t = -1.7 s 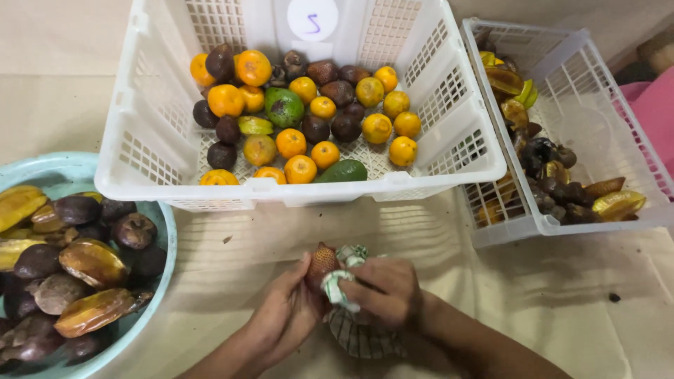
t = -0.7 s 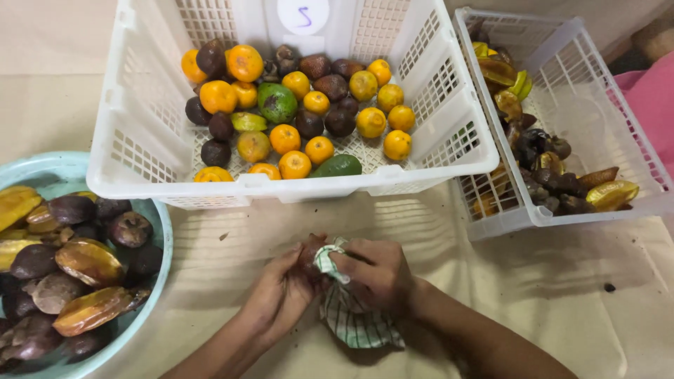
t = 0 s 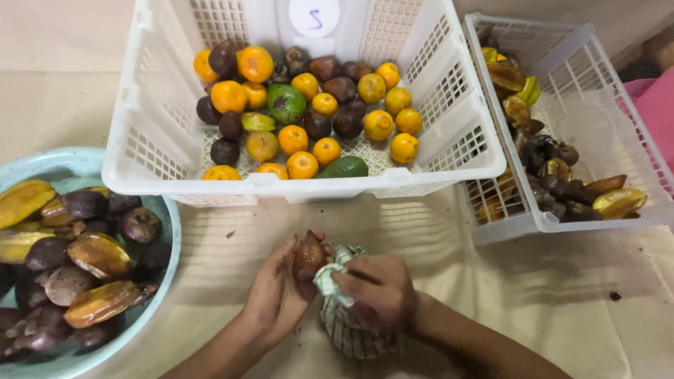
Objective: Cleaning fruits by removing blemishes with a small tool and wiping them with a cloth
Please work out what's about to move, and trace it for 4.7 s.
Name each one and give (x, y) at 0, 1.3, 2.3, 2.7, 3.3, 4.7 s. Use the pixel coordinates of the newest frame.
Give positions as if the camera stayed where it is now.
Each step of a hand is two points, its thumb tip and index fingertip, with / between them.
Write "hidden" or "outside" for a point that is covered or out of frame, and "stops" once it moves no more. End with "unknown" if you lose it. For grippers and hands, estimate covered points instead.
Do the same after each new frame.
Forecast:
brown scaly snake fruit: (309, 260) (309, 263) (301, 267) (311, 261) (306, 272) (324, 270)
green and white checked cloth: (351, 308) (351, 312) (356, 299) (357, 298) (356, 296) (371, 273)
left hand: (296, 241)/(321, 238) (301, 249)/(325, 234) (298, 249)/(317, 245) (298, 246)/(317, 232) (303, 249)/(313, 245) (337, 282)/(344, 256)
right hand: (345, 293)/(335, 277) (356, 279)/(339, 260) (351, 267)/(336, 251) (360, 275)/(341, 255) (355, 255)/(343, 245) (377, 232)/(372, 226)

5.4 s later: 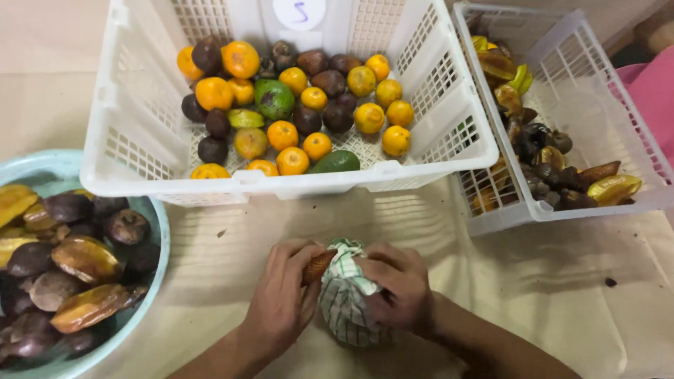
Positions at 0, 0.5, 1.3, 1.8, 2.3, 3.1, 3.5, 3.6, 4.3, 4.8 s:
brown scaly snake fruit: (317, 265) (324, 270) (315, 283) (295, 257) (314, 254) (334, 260) (332, 260) (332, 261) (325, 257) (323, 246)
green and white checked cloth: (349, 295) (353, 295) (348, 296) (358, 283) (364, 270) stops
left hand: (320, 278)/(324, 253) (321, 287)/(327, 270) (310, 256)/(335, 271) (275, 237)/(309, 253) (294, 252)/(304, 242) (308, 281)/(311, 225) (332, 284)/(321, 244) (332, 284)/(320, 246) (318, 277)/(317, 238) (318, 259)/(307, 235)
right hand: (354, 270)/(351, 257) (359, 247)/(351, 238) (356, 287)/(355, 273) (359, 262)/(354, 240) (354, 277)/(355, 250) (343, 284)/(345, 241) (339, 286)/(343, 247) (341, 283)/(342, 242) (338, 271)/(331, 238) (336, 259)/(327, 235)

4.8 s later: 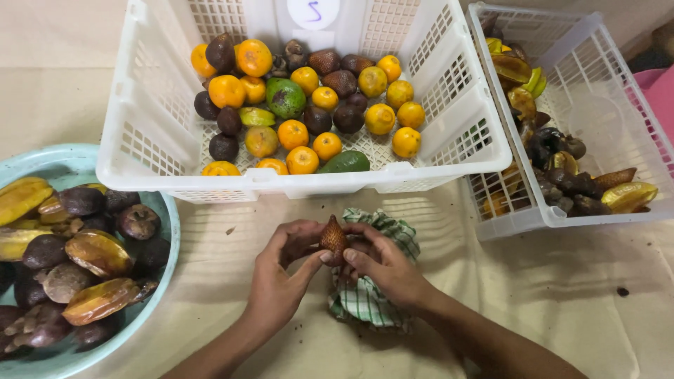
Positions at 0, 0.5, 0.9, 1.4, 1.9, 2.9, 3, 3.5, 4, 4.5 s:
brown scaly snake fruit: (333, 241) (337, 245) (329, 242) (335, 244) (335, 256) (339, 260) (341, 258) (326, 258) (337, 243) (329, 245)
left hand: (328, 254)/(318, 230) (329, 273)/(334, 226) (330, 255)/(327, 232) (339, 267)/(331, 244) (344, 281)/(334, 228) (342, 277)/(328, 272) (345, 278)/(331, 263) (330, 260)/(318, 267) (344, 271)/(312, 244) (342, 266)/(318, 226)
right hand: (346, 254)/(337, 231) (356, 241)/(340, 237) (349, 258)/(342, 229) (347, 262)/(340, 238) (353, 256)/(345, 253) (341, 282)/(347, 252) (340, 280)/(349, 251) (332, 298)/(337, 233) (343, 255)/(339, 223) (350, 258)/(339, 216)

